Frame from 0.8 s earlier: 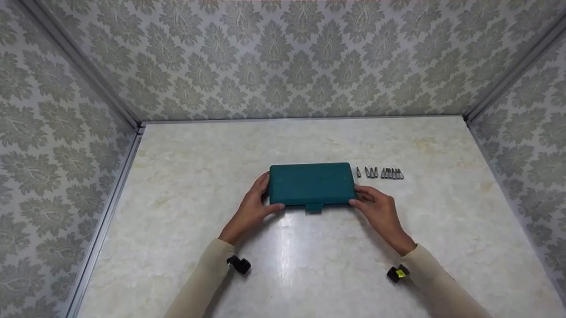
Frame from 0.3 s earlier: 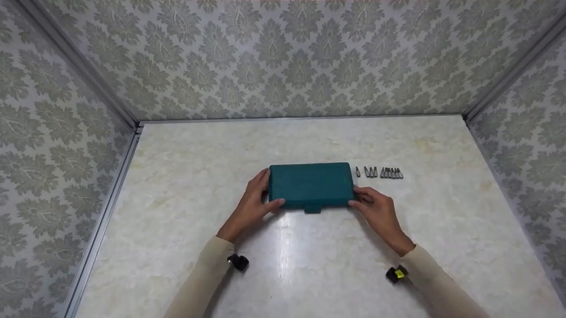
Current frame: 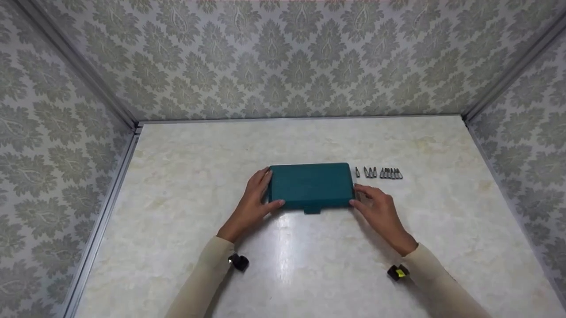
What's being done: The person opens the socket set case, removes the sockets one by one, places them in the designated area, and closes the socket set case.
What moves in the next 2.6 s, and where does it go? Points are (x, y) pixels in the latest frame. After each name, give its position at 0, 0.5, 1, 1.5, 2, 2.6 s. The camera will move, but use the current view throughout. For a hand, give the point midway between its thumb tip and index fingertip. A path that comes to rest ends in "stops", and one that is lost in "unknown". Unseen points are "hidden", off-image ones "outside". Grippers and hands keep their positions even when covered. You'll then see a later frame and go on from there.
right hand: (345, 193) (318, 197) (306, 199) stops

